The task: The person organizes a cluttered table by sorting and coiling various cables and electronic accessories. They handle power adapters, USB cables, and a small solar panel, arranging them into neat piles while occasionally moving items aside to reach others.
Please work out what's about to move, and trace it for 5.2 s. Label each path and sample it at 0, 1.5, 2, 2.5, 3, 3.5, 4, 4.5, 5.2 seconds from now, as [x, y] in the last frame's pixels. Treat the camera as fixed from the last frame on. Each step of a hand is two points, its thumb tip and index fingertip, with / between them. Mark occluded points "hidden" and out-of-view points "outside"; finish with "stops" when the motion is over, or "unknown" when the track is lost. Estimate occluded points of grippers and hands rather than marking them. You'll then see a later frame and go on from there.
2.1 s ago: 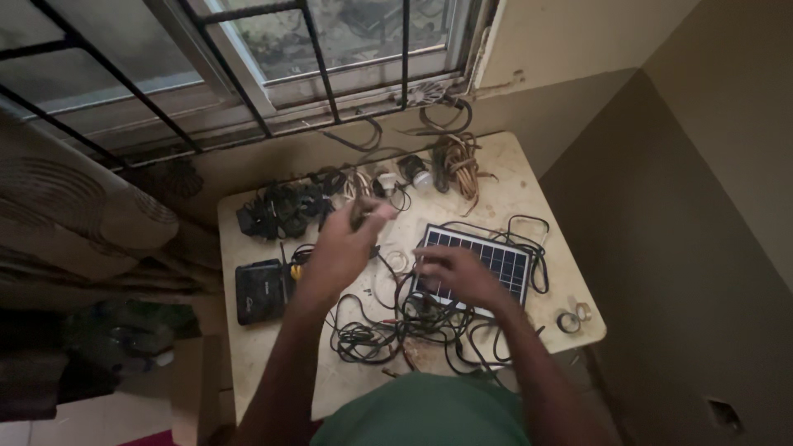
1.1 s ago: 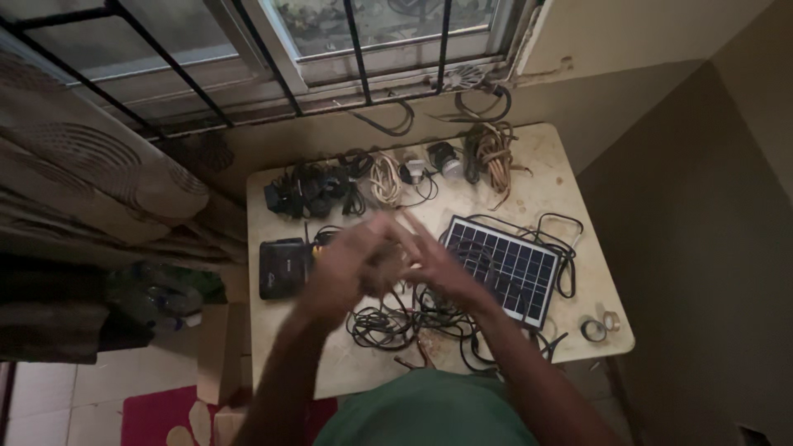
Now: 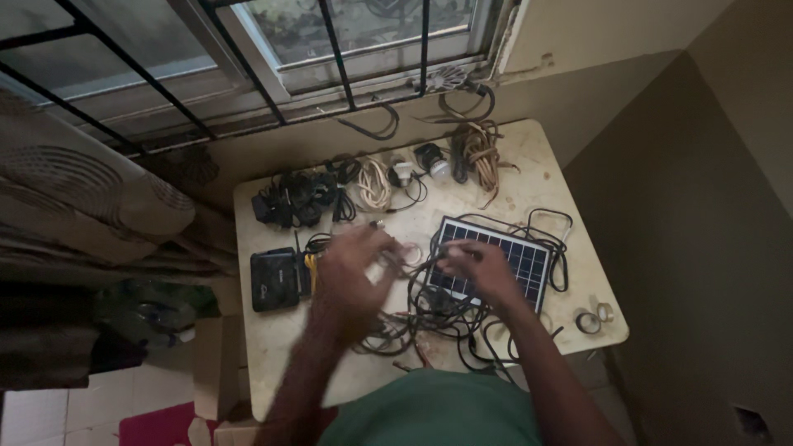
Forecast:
black AV cable with yellow and red plugs: [415, 275] [427, 284] [463, 277] [483, 292] [461, 294] [483, 297] [441, 319] [504, 310] [487, 270]
left hand: [410, 256]/[399, 259] [350, 186]/[361, 199] [412, 259]/[406, 243] [473, 311]/[474, 305] [442, 227]/[464, 243] [450, 320]/[463, 296] [405, 325]/[416, 312] [475, 348]/[483, 282] [490, 293]/[485, 287]
right hand: [452, 249]/[444, 246] [506, 285]/[499, 292] [580, 247]/[558, 270] [535, 245]/[505, 258] [483, 290]/[468, 318] [657, 248]/[634, 307] [772, 313]/[731, 315] outside/[781, 267] [508, 268]/[479, 270]

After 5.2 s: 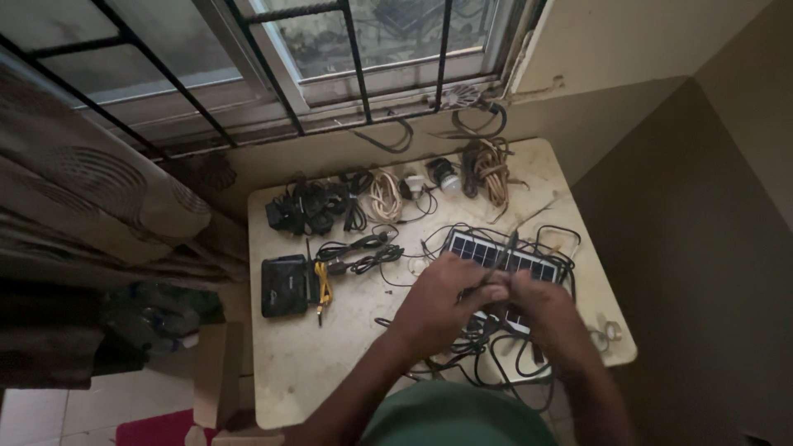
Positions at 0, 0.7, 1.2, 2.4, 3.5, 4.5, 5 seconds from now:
black AV cable with yellow and red plugs: [496, 273] [478, 274] [509, 262] [465, 279] [490, 288] [461, 288] [442, 272]
left hand: [499, 293]/[494, 288] [421, 216]/[441, 221] [468, 285]/[483, 275] [435, 273]/[459, 262] [454, 300]/[473, 318] [448, 265]/[470, 272] [433, 245]/[461, 237]
right hand: [516, 271]/[486, 273] [546, 216]/[531, 243] [599, 181]/[603, 212] [506, 293]/[503, 311] [585, 242]/[573, 236] [477, 268]/[475, 258] [454, 284]/[448, 276]

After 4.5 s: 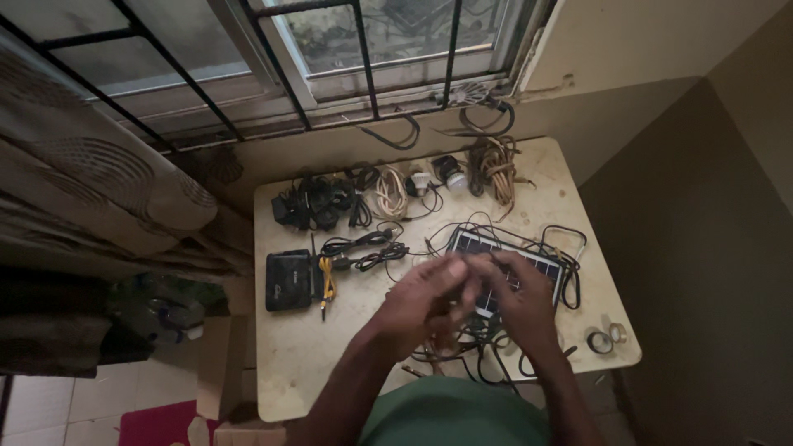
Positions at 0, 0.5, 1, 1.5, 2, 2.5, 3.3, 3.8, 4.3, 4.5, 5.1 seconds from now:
black AV cable with yellow and red plugs: [468, 287] [449, 271] [457, 276] [464, 269] [426, 277] [415, 284] [477, 297] [476, 289] [477, 282] [479, 287] [449, 288]
left hand: [456, 263]/[478, 271] [441, 244]/[470, 236] [449, 248]/[477, 258] [474, 257]/[484, 256] [394, 214]/[417, 223] [377, 216]/[398, 221] [479, 269]/[494, 304] [459, 266]/[454, 298] [496, 276]/[480, 273] [493, 280]/[482, 299] [423, 241]/[438, 257]
right hand: [486, 267]/[483, 258] [461, 283]/[455, 275] [462, 278]/[464, 289] [466, 280]/[466, 293] [450, 317]/[445, 289] [454, 331]/[443, 312] [482, 280]/[499, 275] [502, 275]/[504, 268] [492, 282]/[493, 274] [490, 285]/[489, 284] [479, 325]/[475, 311]

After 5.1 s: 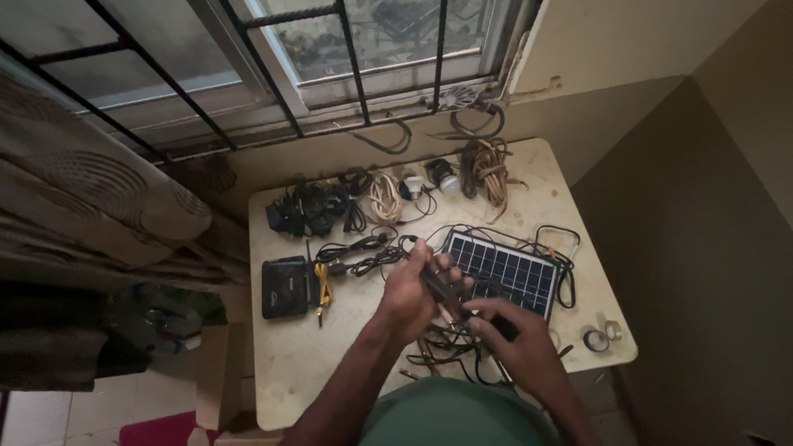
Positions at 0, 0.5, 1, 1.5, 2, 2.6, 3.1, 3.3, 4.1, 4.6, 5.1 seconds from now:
black AV cable with yellow and red plugs: [442, 290] [430, 304] [462, 313] [474, 310] [443, 274] [415, 269] [446, 298] [460, 309] [466, 297] [442, 280] [415, 279]
left hand: [416, 243]/[431, 259] [412, 233]/[416, 264] [452, 268]/[471, 324] [487, 332]/[466, 349] [450, 263]/[451, 289] [393, 235]/[414, 252] [445, 250]/[457, 288] [453, 265]/[474, 322] [479, 297]/[465, 337] [451, 266]/[468, 270] [391, 241]/[403, 261]
right hand: [473, 325]/[468, 312] [458, 349]/[440, 318] [462, 327]/[468, 305] [515, 320]/[507, 302] [488, 283]/[483, 269] [457, 311]/[451, 291] [443, 341]/[434, 334] [455, 321]/[468, 300] [488, 274]/[487, 274] [461, 299]/[454, 280] [452, 306]/[448, 301]

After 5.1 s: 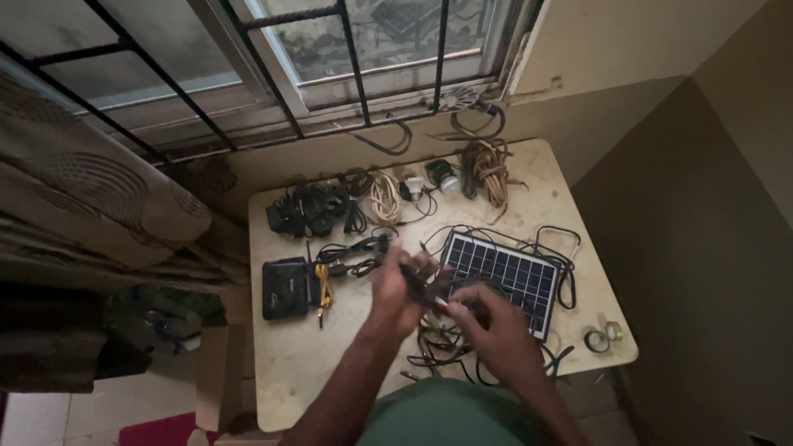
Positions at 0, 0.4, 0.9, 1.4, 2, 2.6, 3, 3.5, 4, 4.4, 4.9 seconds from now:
black AV cable with yellow and red plugs: [416, 282] [417, 299] [462, 316] [465, 310] [445, 281] [429, 298] [440, 311] [456, 271] [439, 275] [452, 313] [451, 294]
left hand: [392, 244]/[405, 264] [406, 232]/[405, 259] [463, 262]/[487, 305] [483, 324]/[469, 346] [471, 273]/[475, 269] [415, 246]/[427, 271] [444, 259]/[452, 294] [448, 225]/[484, 247] [450, 245]/[451, 259] [435, 273]/[458, 310] [432, 251]/[476, 226]
right hand: [454, 309]/[449, 304] [467, 357]/[451, 344] [471, 310]/[467, 294] [501, 291]/[501, 289] [470, 282]/[460, 273] [457, 310]/[457, 299] [494, 291]/[488, 281] [466, 305]/[453, 307] [447, 308]/[435, 310] [484, 301]/[471, 292] [460, 286]/[445, 277]

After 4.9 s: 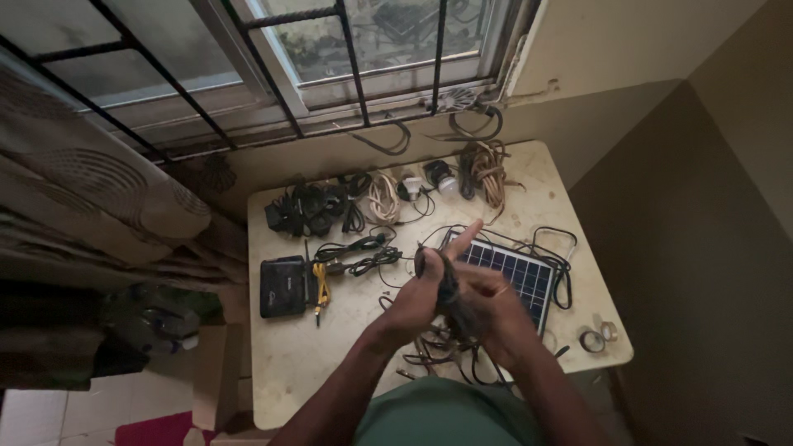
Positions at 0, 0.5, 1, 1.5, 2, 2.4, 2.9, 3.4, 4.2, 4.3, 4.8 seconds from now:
black AV cable with yellow and red plugs: [449, 292] [450, 292] [438, 276] [442, 279] [443, 280] [439, 278] [448, 274] [453, 279] [453, 290] [452, 283] [447, 281]
left hand: [430, 249]/[474, 225] [452, 270]/[452, 252] [446, 269]/[447, 269] [451, 285]/[445, 269] [450, 284]/[444, 265] [443, 284]/[436, 260] [446, 285]/[444, 258] [452, 287]/[443, 258] [460, 303]/[452, 272] [460, 302]/[452, 274] [461, 296]/[441, 268]
right hand: [458, 284]/[443, 275] [469, 282]/[461, 280] [459, 296]/[454, 288] [462, 294]/[467, 280] [459, 285]/[471, 267] [452, 285]/[454, 264] [466, 275]/[469, 265] [465, 282]/[461, 268] [469, 283]/[464, 270] [471, 283]/[482, 262] [468, 285]/[463, 266]

